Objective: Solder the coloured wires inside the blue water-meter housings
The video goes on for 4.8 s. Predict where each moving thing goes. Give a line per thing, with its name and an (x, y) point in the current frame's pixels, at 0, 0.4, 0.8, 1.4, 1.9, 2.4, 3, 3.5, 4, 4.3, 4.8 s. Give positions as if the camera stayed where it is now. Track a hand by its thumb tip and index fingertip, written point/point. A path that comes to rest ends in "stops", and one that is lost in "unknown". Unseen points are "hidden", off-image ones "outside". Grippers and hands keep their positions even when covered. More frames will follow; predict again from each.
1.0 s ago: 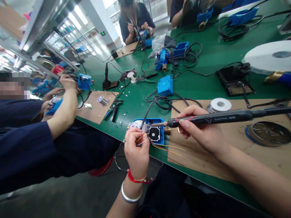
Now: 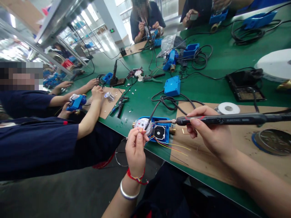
black soldering iron: (221, 120) (222, 120) (223, 121) (218, 122) (216, 122) (211, 123) (210, 124) (209, 125) (217, 123) (219, 122) (222, 120)
thin silver solder wire: (116, 156) (114, 155) (115, 156) (116, 158) (116, 157) (116, 157) (117, 156) (117, 156) (116, 155) (114, 156) (111, 159)
left hand: (140, 135)/(145, 133) (144, 133)/(146, 133) (147, 133)/(147, 128) (147, 132)/(149, 131) (150, 132)/(150, 131) (149, 131)/(149, 133) (148, 130)/(149, 132) (148, 131)/(148, 132) (148, 130)/(149, 133) (148, 131)/(149, 133) (140, 133)/(141, 129)
right hand: (189, 119)/(189, 117) (189, 118)/(189, 118) (188, 119)/(189, 118) (188, 121)/(188, 120) (185, 124)/(186, 121) (182, 126)/(182, 122) (179, 126)/(179, 123) (179, 127)/(179, 123) (186, 125)/(186, 120) (189, 122)/(188, 119) (191, 119)/(190, 117)

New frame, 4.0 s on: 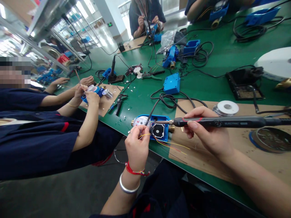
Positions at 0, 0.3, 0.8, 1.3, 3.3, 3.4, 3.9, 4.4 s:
black soldering iron: (217, 122) (219, 121) (223, 119) (228, 118) (278, 151) (281, 151) outside (290, 170)
thin silver solder wire: (115, 154) (113, 154) (110, 158) (105, 162) (105, 164) (105, 164) (117, 162) (123, 161)
left hand: (147, 129)/(148, 131) (147, 129)/(148, 131) (139, 132)/(140, 127) (132, 129)/(135, 124) (138, 134)/(140, 132) (139, 131)/(140, 131) (144, 129)/(143, 127) (145, 128)/(143, 127)
right hand: (186, 123)/(186, 119) (189, 121)/(188, 117) (191, 118)/(190, 116) (194, 117)/(194, 114) (247, 143)/(245, 137) (248, 143)/(245, 138) (255, 149)/(254, 144) (244, 161)/(242, 155)

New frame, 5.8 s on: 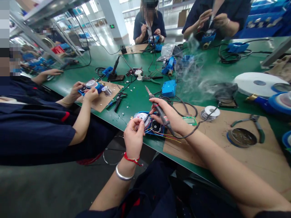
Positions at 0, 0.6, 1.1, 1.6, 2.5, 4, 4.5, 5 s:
black soldering iron: (161, 114) (161, 114) (164, 114) (163, 115) (202, 113) (198, 116) (207, 113) (212, 112)
thin silver solder wire: (104, 155) (106, 152) (108, 151) (109, 151) (116, 144) (117, 144) (115, 145) (117, 147)
black cable with coloured wire ends: (148, 117) (149, 116) (149, 115) (149, 116) (152, 110) stops
left hand: (144, 122)/(143, 123) (144, 121)/(144, 123) (144, 121)/(143, 122) (144, 120)/(144, 122) (143, 120)/(142, 122) (143, 120)/(142, 122) (143, 120)/(142, 123) (137, 122)/(139, 120)
right hand: (153, 117)/(149, 102) (154, 115)/(150, 102) (156, 113)/(154, 102) (155, 115)/(152, 102) (178, 110)/(179, 113) (175, 113)/(178, 116) (182, 108)/(182, 109) (186, 106)/(184, 108)

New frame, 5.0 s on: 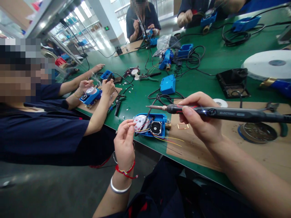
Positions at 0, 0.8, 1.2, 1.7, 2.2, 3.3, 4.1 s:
black soldering iron: (212, 112) (219, 110) (216, 110) (214, 110) (206, 111) (159, 114) (207, 108)
thin silver solder wire: (114, 156) (136, 150) (114, 156) (114, 155) (117, 153) (114, 150) (121, 148)
black cable with coloured wire ends: (149, 113) (149, 113) (149, 113) (149, 113) (149, 113) (147, 115) (155, 105)
left hand: (133, 127)/(136, 124) (136, 123)/(137, 123) (136, 121)/(137, 122) (141, 123)/(141, 124) (142, 123)/(141, 124) (141, 121)/(141, 123) (141, 124)/(141, 129)
right hand: (181, 107)/(180, 109) (186, 105)/(184, 107) (185, 105)/(183, 106) (183, 105)/(181, 107) (178, 109)/(177, 107) (152, 113)/(145, 105) (181, 104)/(180, 103)

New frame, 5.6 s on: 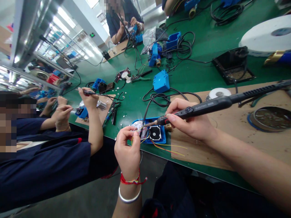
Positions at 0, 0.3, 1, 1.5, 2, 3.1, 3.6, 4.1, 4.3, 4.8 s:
black soldering iron: (192, 110) (195, 110) (198, 108) (211, 103) (225, 100) (204, 108) (190, 114) (187, 116) (187, 116) (200, 111)
thin silver solder wire: (142, 156) (142, 156) (142, 157) (138, 164) (140, 166) (114, 173) (115, 171) stops
left hand: (136, 132)/(137, 137) (137, 132)/(136, 137) (136, 133)/(135, 137) (123, 139)/(124, 138) (133, 136)/(131, 128) (139, 137)/(139, 136) stops
right hand: (165, 116)/(171, 120) (165, 115)/(173, 119) (168, 112)/(173, 116) (176, 106)/(179, 112) (183, 102)/(185, 109) (171, 112)/(174, 114) (162, 121)/(167, 122) (161, 123)/(165, 123) (161, 123)/(165, 123) (168, 115)/(172, 117)

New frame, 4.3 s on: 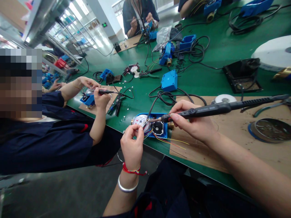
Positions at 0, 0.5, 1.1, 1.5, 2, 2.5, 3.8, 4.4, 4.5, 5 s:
black soldering iron: (195, 113) (209, 108) (226, 101) (221, 101) (164, 118) (151, 111) (168, 107) (174, 110) stops
thin silver solder wire: (118, 154) (118, 154) (146, 152) (151, 158) (139, 159) (127, 160) (92, 180) (95, 178) (95, 179) hidden
black cable with coloured wire ends: (151, 110) (151, 110) (151, 110) (151, 110) (149, 118) (146, 119) (152, 103) stops
left hand: (142, 128)/(142, 129) (142, 128)/(142, 129) (141, 131)/(137, 125) (140, 124)/(135, 116) (137, 117)/(139, 115) (141, 113)/(143, 113) (149, 116)/(151, 119) (152, 119)/(152, 115) (155, 119)/(156, 116) (155, 117)/(156, 118)
right hand: (169, 116)/(172, 117) (178, 109)/(180, 112) (192, 98)/(192, 104) (193, 98)/(186, 93) (159, 120)/(150, 108) (143, 113)/(137, 101) (161, 106)/(157, 94) (163, 108)/(162, 95) stops

